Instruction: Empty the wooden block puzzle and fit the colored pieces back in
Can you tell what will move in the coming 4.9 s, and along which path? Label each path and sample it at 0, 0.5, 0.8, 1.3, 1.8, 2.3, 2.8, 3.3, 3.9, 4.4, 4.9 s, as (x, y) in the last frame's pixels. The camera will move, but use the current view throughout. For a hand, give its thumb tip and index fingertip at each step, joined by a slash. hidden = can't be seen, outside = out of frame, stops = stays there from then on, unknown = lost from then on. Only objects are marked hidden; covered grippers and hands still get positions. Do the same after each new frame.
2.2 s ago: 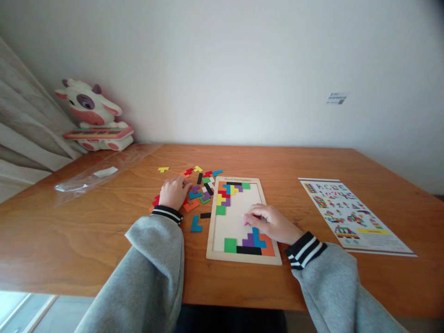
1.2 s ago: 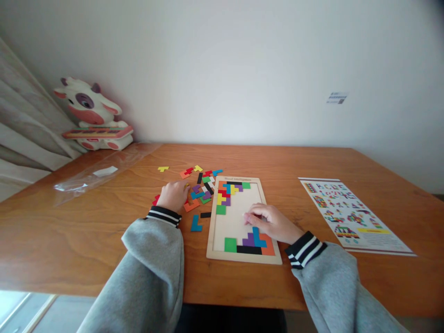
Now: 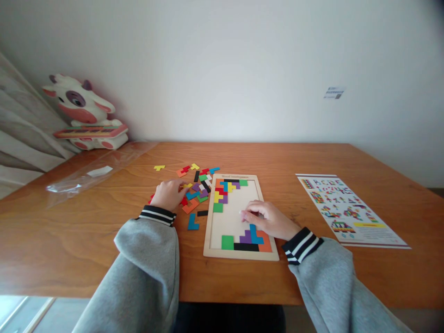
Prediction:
yellow T-shaped puzzle piece: (188, 186) (193, 187) (195, 186) (234, 210) (238, 213) (241, 217) (239, 229) (238, 235) stops
left hand: (187, 188)/(186, 185) (193, 189)/(190, 181) (195, 190)/(195, 182) (229, 209)/(231, 208) (235, 216)/(240, 209) (228, 203)/(226, 206) (229, 207)/(234, 200) (228, 211)/(235, 203) (229, 212)/(234, 205) (229, 212)/(235, 206) (230, 235)/(233, 216)
right hand: (239, 215)/(243, 224) (239, 216)/(242, 224) (239, 215)/(243, 224) (240, 217)/(238, 210) (243, 211)/(241, 209) (241, 214)/(243, 208) (235, 222)/(234, 220) (234, 228)/(234, 227) (233, 230)/(237, 225) (235, 225)/(234, 225) (235, 221)/(236, 223)

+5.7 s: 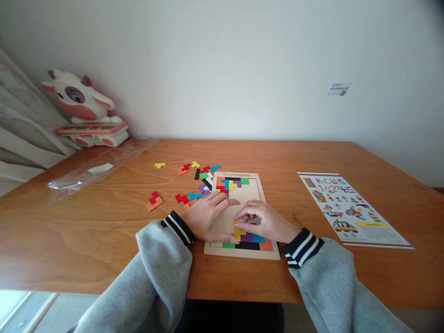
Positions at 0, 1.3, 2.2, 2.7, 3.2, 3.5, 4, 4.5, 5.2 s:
blue L-shaped puzzle piece: (194, 196) (193, 190) (223, 201) (225, 209) (233, 208) (227, 202) (226, 216) (226, 227) (230, 227)
left hand: (237, 243)/(239, 206) (191, 192)/(198, 186) (223, 205)/(227, 197) (227, 212)/(225, 207) (228, 211)/(232, 209) (225, 203)/(225, 198) (228, 209)/(233, 208) (226, 223)/(232, 219) (232, 226)/(237, 218)
right hand: (236, 226)/(236, 222) (239, 217)/(238, 220) (239, 215)/(238, 216) stops

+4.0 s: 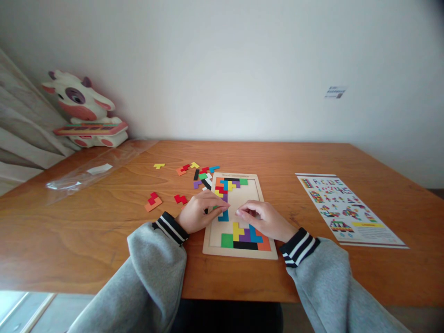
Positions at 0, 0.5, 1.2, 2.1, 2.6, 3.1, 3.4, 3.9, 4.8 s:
blue L-shaped puzzle piece: (224, 216) (224, 227) (228, 227) stops
left hand: (227, 209)/(231, 208) (224, 223)/(230, 219) (230, 226)/(235, 218) (221, 201)/(223, 198) (219, 197)/(218, 195) (215, 196)/(215, 194) (206, 193)/(208, 187) (202, 192)/(201, 187) (219, 214)/(223, 210)
right hand: (238, 213)/(237, 218) (237, 213)/(237, 219) (237, 213)/(238, 219) (261, 185)/(254, 191) (268, 180)/(262, 187) (267, 183)/(262, 189) (263, 183)/(261, 191) stops

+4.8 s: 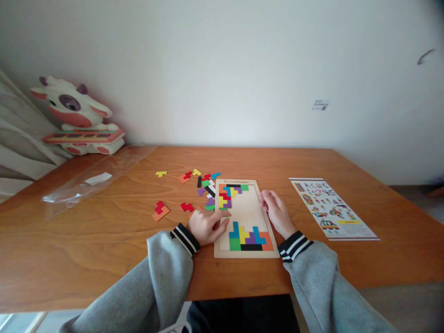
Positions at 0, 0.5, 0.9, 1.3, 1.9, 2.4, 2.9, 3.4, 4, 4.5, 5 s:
left hand: (227, 221)/(230, 217) (221, 210)/(222, 208) (224, 203)/(226, 201) (232, 226)/(224, 227) (237, 237)/(223, 238) (239, 243)/(223, 237) (239, 240)/(221, 237) (239, 240)/(221, 236) (238, 242)/(220, 236) (238, 242)/(222, 235) (238, 243)/(227, 233)
right hand: (265, 192)/(261, 199) (257, 183)/(254, 193) (261, 184)/(255, 194) (260, 188)/(254, 196) (254, 194)/(254, 198) (239, 215)/(239, 216) (234, 230)/(236, 223) (233, 231)/(235, 227) (234, 228)/(236, 223) stops

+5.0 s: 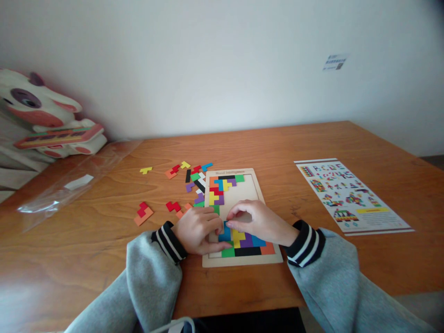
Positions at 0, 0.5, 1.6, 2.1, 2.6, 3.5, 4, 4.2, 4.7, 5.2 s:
left hand: (230, 247)/(218, 235) (231, 245)/(218, 234) (226, 234)/(214, 240) stops
right hand: (227, 225)/(228, 222) (226, 223)/(226, 220) (234, 248)/(237, 227) (232, 220)/(236, 221) (231, 235)/(232, 225) (229, 230)/(232, 226) stops

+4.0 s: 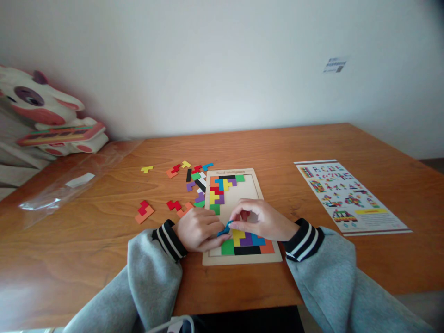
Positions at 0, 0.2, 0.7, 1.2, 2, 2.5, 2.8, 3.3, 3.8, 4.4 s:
blue L-shaped puzzle piece: (225, 229) (225, 229) (226, 229) (226, 229) (224, 229) (225, 229) (226, 225) (243, 184) (258, 172) (257, 173)
left hand: (230, 235)/(216, 236) (228, 234)/(217, 235) (228, 233)/(217, 235) (228, 233)/(217, 235) (226, 230)/(215, 235) (228, 232)/(216, 235) (226, 234)/(218, 229) (172, 208)/(178, 204) (177, 203)/(179, 197) (180, 204)/(179, 195)
right hand: (230, 228)/(232, 224) (230, 227)/(232, 223) (230, 228)/(233, 224) (230, 230)/(233, 226) (230, 229)/(230, 223) (231, 228)/(231, 225) (231, 221)/(231, 220) (251, 184)/(250, 183) (266, 173)/(265, 174) (265, 173)/(264, 174)

